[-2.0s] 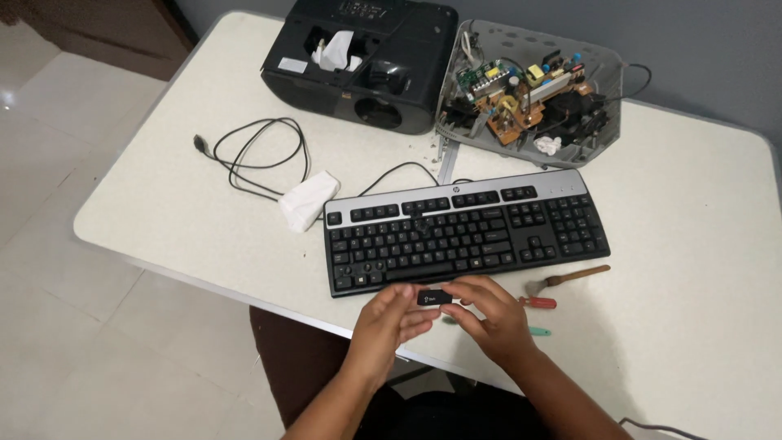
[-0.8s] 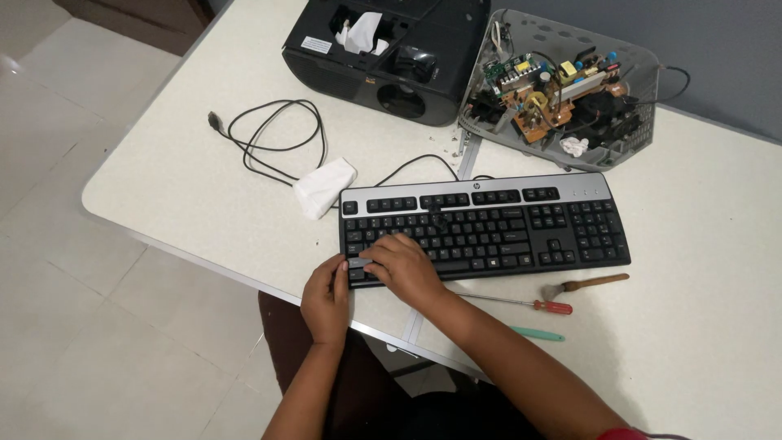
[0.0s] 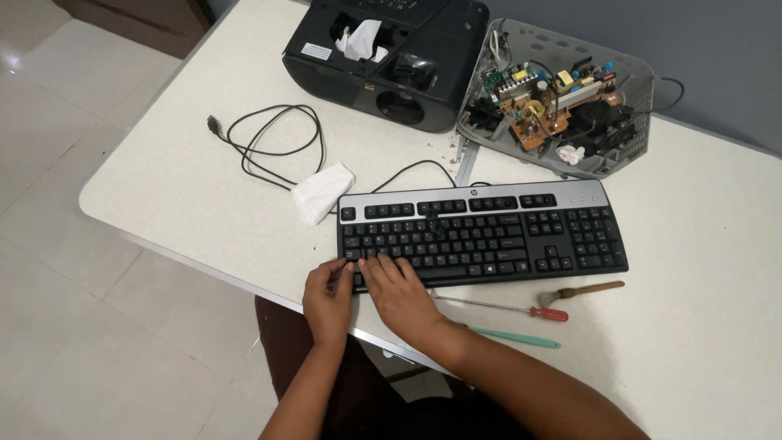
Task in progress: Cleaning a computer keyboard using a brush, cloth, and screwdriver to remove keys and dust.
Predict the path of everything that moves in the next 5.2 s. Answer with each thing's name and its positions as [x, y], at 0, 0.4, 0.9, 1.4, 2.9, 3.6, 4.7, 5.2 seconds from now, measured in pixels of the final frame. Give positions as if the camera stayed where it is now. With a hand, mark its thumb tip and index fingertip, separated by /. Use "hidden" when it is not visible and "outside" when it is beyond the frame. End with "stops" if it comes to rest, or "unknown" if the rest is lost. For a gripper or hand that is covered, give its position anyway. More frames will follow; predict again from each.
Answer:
small black keycap: [436, 227] [436, 227] [436, 227] [436, 227] [440, 230] [443, 292] [456, 318] [453, 315]
left hand: [350, 267]/[345, 262] [350, 266]/[346, 266] [346, 263]/[338, 263] [360, 274]/[358, 269] [442, 241]/[440, 217] [451, 304]/[446, 282] [465, 331]/[462, 298] [456, 324]/[460, 302]
right hand: [373, 284]/[360, 263] [376, 287]/[361, 263] [390, 283]/[370, 262] [375, 298]/[375, 265] [512, 347]/[509, 331] [507, 350]/[506, 331] [523, 353]/[513, 341] [518, 345]/[510, 334]

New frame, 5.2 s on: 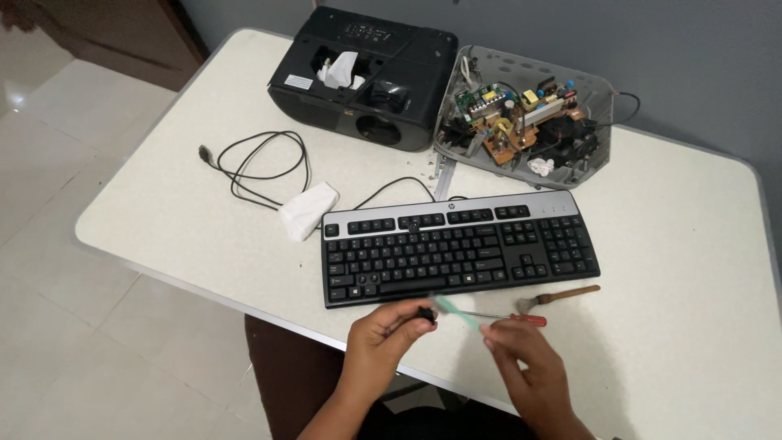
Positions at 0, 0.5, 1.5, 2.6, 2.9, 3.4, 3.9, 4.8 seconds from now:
small black keycap: [426, 315] [426, 316] [432, 316] [421, 307] [430, 308] [424, 308] [432, 283] [361, 274]
mint green toothbrush: [474, 323] [474, 319] [480, 327] [472, 338] [438, 313] stops
left hand: [430, 324]/[434, 303] [418, 309]/[435, 316] [438, 331]/[430, 301] [415, 298]/[411, 312] [421, 306]/[428, 299] [415, 309]/[412, 314] [344, 302]/[343, 289] [346, 275]/[329, 261]
right hand: [491, 343]/[483, 333] [494, 340]/[485, 337] [503, 354]/[491, 337] [481, 333]/[475, 318] [444, 331]/[447, 309] [432, 324]/[436, 301] [429, 296]/[429, 277] [366, 277]/[363, 272]

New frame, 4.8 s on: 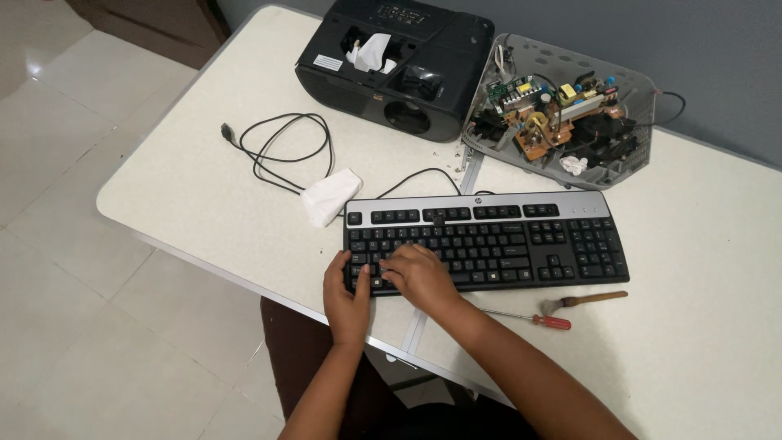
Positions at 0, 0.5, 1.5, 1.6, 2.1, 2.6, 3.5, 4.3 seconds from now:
small black keycap: [439, 220] [439, 220] [439, 220] [439, 220] [439, 220] [440, 217] [450, 322] [465, 340]
mint green toothbrush: [511, 333] [511, 333] [511, 333] [511, 333] [521, 326] [517, 302] [572, 361] [630, 414]
left hand: [366, 268]/[349, 253] [376, 268]/[350, 252] [379, 267]/[355, 247] [377, 269]/[355, 250] [417, 209]/[417, 197] [440, 233]/[445, 208] [456, 334]/[453, 305] [475, 358]/[474, 322]
right hand: [386, 272]/[383, 267] [401, 279]/[385, 263] [417, 307]/[398, 283] [438, 323]/[419, 299] [508, 357]/[500, 335] [511, 358]/[500, 334] [519, 366]/[510, 336] [547, 384]/[537, 353]

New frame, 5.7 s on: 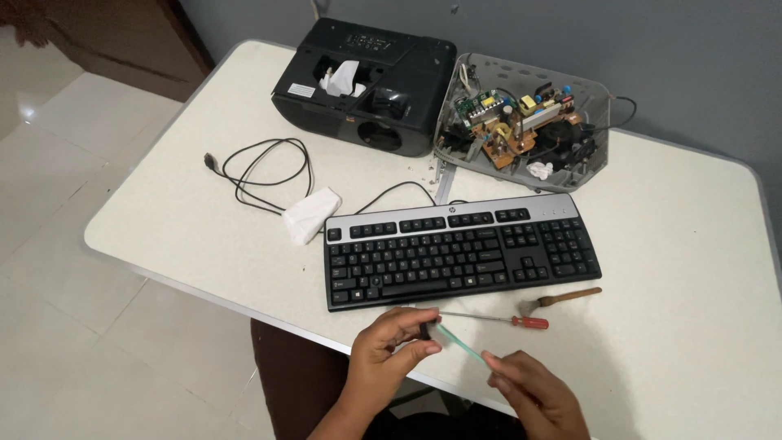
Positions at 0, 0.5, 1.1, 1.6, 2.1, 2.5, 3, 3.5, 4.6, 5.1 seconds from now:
small black keycap: [426, 330] [428, 331] [429, 324] [431, 326] [432, 319] [410, 328] [381, 277] [378, 277] [376, 275] hidden
mint green toothbrush: [477, 356] [476, 360] [483, 338] [471, 349] [453, 327] stops
left hand: [439, 346]/[435, 314] [442, 348]/[436, 313] [440, 336]/[435, 309] [450, 337]/[425, 318] [429, 335]/[427, 312] [403, 335]/[407, 327] [359, 289]/[361, 274] [364, 290]/[367, 279] [369, 293]/[375, 278] [371, 294]/[374, 279]
right hand: [496, 385]/[483, 353] [495, 387]/[478, 356] [499, 361]/[490, 335] [477, 348]/[467, 331] [443, 324]/[438, 314] [414, 337]/[410, 322] [384, 285]/[381, 273] [382, 281]/[378, 271] [390, 290]/[376, 273] [389, 297]/[376, 276]

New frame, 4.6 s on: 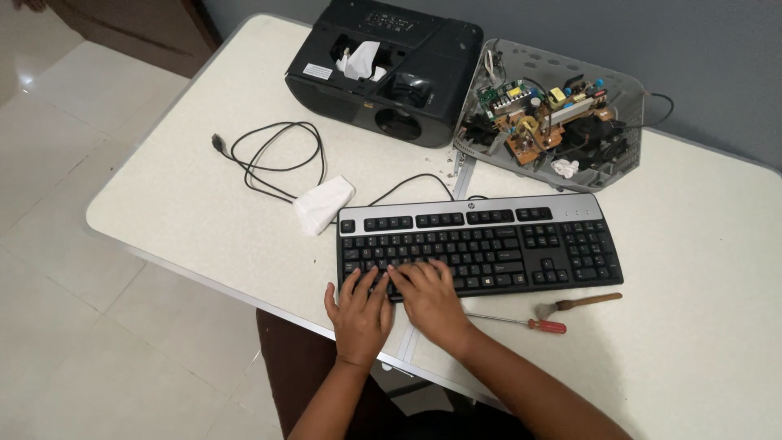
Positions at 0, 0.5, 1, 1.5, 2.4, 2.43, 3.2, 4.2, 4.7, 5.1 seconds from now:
small black keycap: [404, 278] [404, 278] [404, 278] [404, 278] [404, 278] [404, 278] [404, 278] [404, 278] [403, 272] [352, 259]
red-handled screwdriver: [508, 320] [508, 320] [508, 320] [508, 320] [505, 322] [505, 321] [469, 292] [483, 297] [477, 302] [475, 316]
left hand: [382, 293]/[388, 277] [383, 293]/[388, 278] [383, 295]/[388, 280] [387, 295]/[386, 274] [400, 304]/[409, 291] [400, 304]/[409, 291] [401, 304]/[409, 291] [399, 294]/[406, 279] [403, 280]/[403, 266] [389, 266]/[385, 252]
right hand: [403, 289]/[388, 271] [402, 297]/[389, 275] [401, 297]/[388, 275] [419, 293]/[398, 266] [489, 324]/[479, 312] [487, 321]/[475, 310] [440, 289]/[439, 303] [460, 289]/[443, 287] [454, 295]/[439, 292] [457, 311]/[445, 303]

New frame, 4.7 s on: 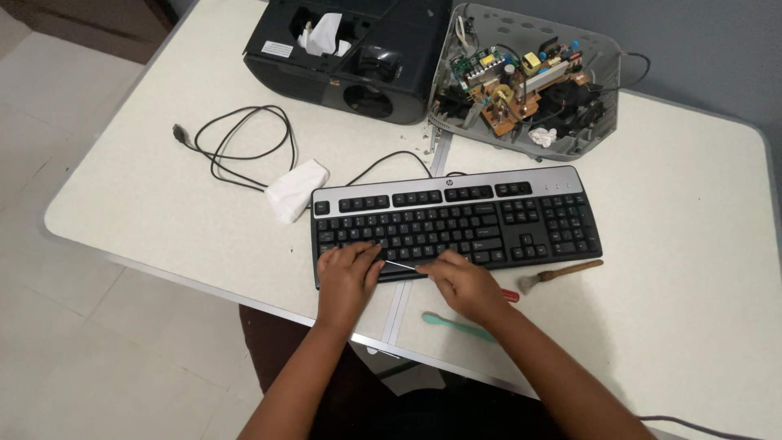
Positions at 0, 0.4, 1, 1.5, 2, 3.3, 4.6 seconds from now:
small black keycap: [379, 254] [331, 245] [256, 231] stops
small black keycap: [392, 254] [392, 254] [392, 254] [392, 254] [392, 254] [392, 254] [247, 227]
red-handled screwdriver: [457, 280] [457, 294] [484, 316] [479, 289] [459, 269] [460, 286] [488, 310]
left hand: [382, 263]/[381, 248] [366, 249]/[361, 235] [252, 241]/[253, 225] [387, 263]/[387, 248] [386, 262]/[389, 249] [387, 262]/[389, 245] [262, 225]/[249, 207]
right hand: [434, 274]/[420, 272] [438, 290]/[427, 283] [469, 314]/[451, 298] [451, 279]/[436, 278] [430, 268]/[429, 280] [442, 279]/[430, 275] [470, 304]/[455, 288]

